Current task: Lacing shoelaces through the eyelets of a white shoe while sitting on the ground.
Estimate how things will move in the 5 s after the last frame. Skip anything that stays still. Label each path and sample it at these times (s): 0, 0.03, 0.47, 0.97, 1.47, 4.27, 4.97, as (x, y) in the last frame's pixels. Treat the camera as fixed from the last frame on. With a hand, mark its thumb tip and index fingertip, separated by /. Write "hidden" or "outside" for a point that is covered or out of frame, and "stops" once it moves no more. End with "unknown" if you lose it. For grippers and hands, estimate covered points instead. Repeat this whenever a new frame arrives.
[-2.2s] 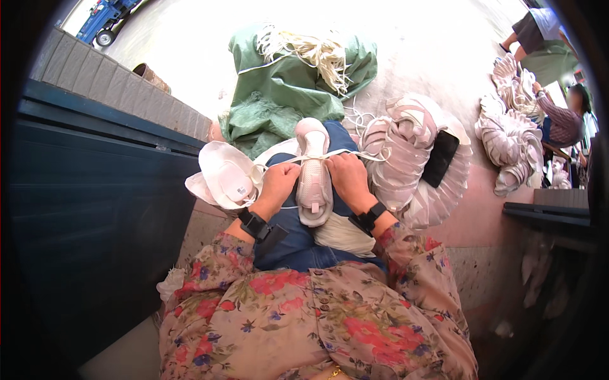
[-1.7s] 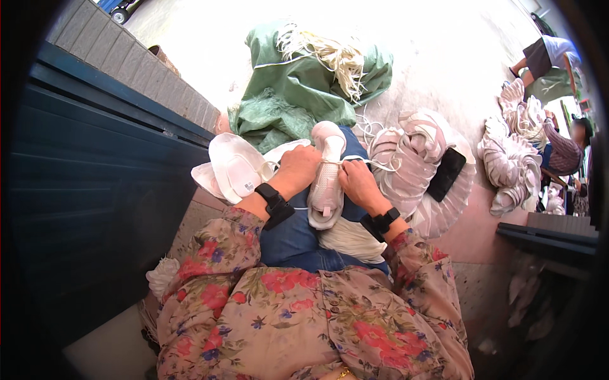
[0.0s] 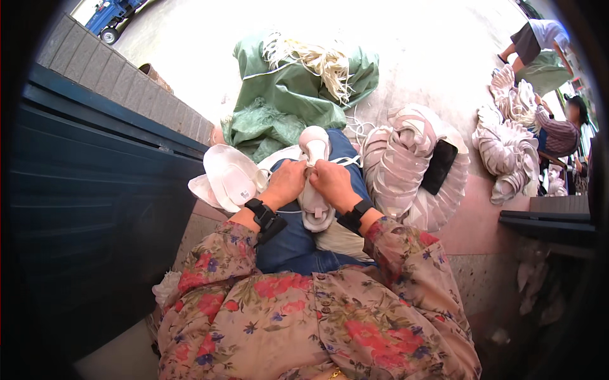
flat white shoelace: (312, 165) (312, 166) (313, 164) (326, 172) (323, 168) (338, 173) (317, 167)
left hand: (303, 172)/(304, 170) (303, 172)/(304, 170) (306, 178)/(310, 167) (376, 249)/(383, 244) (323, 181)/(321, 184) (180, 115)/(180, 118) (299, 171)/(304, 172)
right hand: (315, 172)/(319, 172) (315, 172)/(319, 173) (318, 181)/(322, 178) (366, 181)/(357, 179) (328, 179)/(320, 174) unknown

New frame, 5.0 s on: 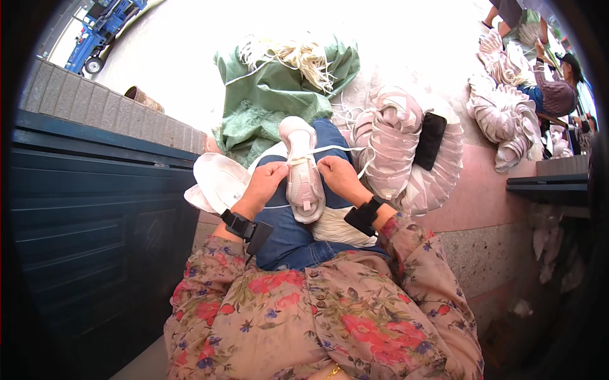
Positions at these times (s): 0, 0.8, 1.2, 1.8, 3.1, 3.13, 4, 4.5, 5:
flat white shoelace: (302, 159) (301, 161) (301, 159) (302, 158) (324, 162) (324, 163) (296, 162) (294, 166) (294, 166)
left hand: (283, 165)/(289, 166) (282, 168)/(280, 168) (287, 163)/(284, 164) (294, 171)/(287, 169) (325, 154)/(322, 143) (327, 157)/(325, 144) (283, 157)/(281, 143) (283, 158)/(284, 146) (287, 148)/(295, 154)
right hand: (321, 164)/(322, 165) (316, 164)/(319, 165) (318, 163)/(322, 163) (314, 172)/(324, 171) (418, 121)/(422, 112) (464, 109)/(474, 96) (297, 172)/(299, 170) unknown

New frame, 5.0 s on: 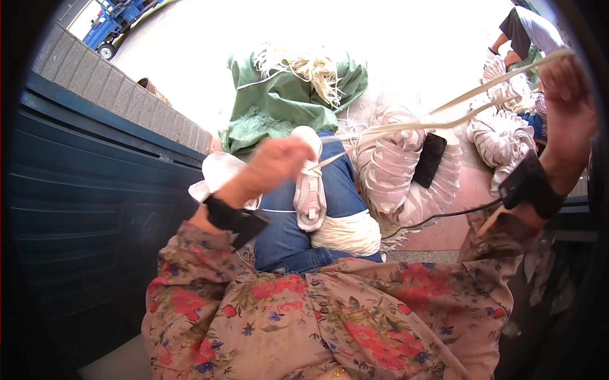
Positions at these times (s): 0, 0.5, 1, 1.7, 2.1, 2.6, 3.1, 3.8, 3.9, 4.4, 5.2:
flat white shoelace: (314, 166) (311, 172) (308, 173) (307, 174) (308, 173) (310, 173) (308, 173) (318, 178) (318, 179) (323, 178) (323, 174)
left hand: (302, 153)/(308, 159) (166, 129)/(175, 133) (293, 180)/(295, 181) (288, 180)/(286, 180) (296, 179)/(288, 176) (292, 185)/(292, 183) (301, 153)/(303, 155) (305, 185)/(300, 184) (308, 186)/(303, 185) (317, 170)/(310, 165) (309, 162)/(305, 161)

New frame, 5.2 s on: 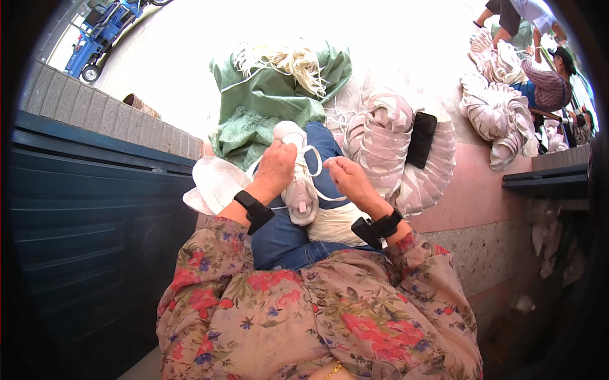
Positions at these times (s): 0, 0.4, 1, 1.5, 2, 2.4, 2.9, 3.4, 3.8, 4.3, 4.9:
flat white shoelace: (309, 166) (312, 171) (298, 168) (299, 169) (299, 170) (303, 169) (300, 171) (304, 167) (298, 169) (297, 167) (297, 174)
left hand: (294, 155)/(290, 155) (322, 159)/(321, 159) (291, 183)/(288, 179) (297, 178)/(293, 180) (303, 178)/(298, 181) (306, 177)/(300, 173) (336, 145)/(338, 143) (310, 144)/(309, 143) (293, 180)/(289, 177) (294, 176)/(292, 178) (170, 221)/(168, 225)
right hand: (328, 162)/(322, 166) (427, 111)/(391, 92) (325, 166)/(324, 164) (311, 186)/(309, 177) (309, 186)/(310, 180) (322, 170)/(324, 172) (313, 176)/(313, 177) (308, 177)/(309, 178) (306, 177)/(306, 179) (301, 171)/(304, 157) (345, 155)/(347, 147)

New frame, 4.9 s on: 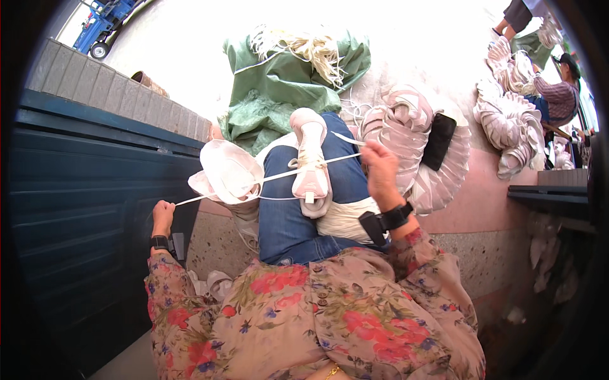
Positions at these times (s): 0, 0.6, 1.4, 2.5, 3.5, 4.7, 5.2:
left hand: (173, 204)/(171, 208) (292, 195)/(292, 174) (295, 162)/(291, 158) (300, 163)/(296, 162) (292, 182)/(288, 173) (298, 159)/(299, 154) (296, 152)/(294, 152)
right hand: (364, 150)/(365, 142) (340, 194)/(346, 168) (330, 186)/(337, 184) (362, 189)/(365, 179) (334, 187)/(331, 177) (334, 178)/(335, 174) (336, 171)/(343, 181)

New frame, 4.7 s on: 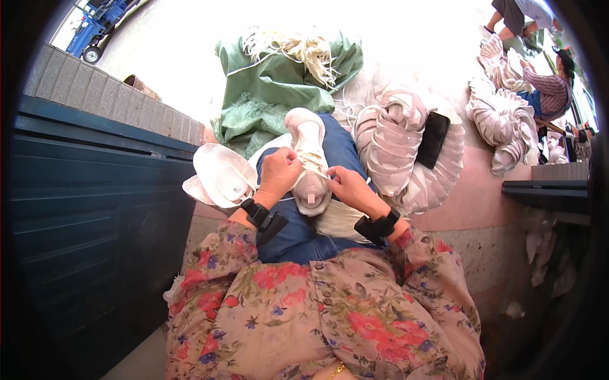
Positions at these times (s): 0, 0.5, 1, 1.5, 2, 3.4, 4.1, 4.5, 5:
left hand: (294, 160)/(294, 156) (291, 154)/(289, 154) (297, 164)/(298, 159) (286, 164)/(286, 159) (279, 171)/(281, 174) (285, 172)/(284, 169) (294, 170)/(291, 169) (296, 181)/(290, 171) (299, 173)/(298, 167)
right hand: (330, 179)/(331, 175) (332, 172)/(338, 181) (337, 177)/(341, 179) (379, 176)/(379, 169) (357, 172)/(355, 169) (335, 176)/(337, 176) (326, 178)/(327, 178) (328, 179)/(337, 178) (333, 178)/(331, 171)

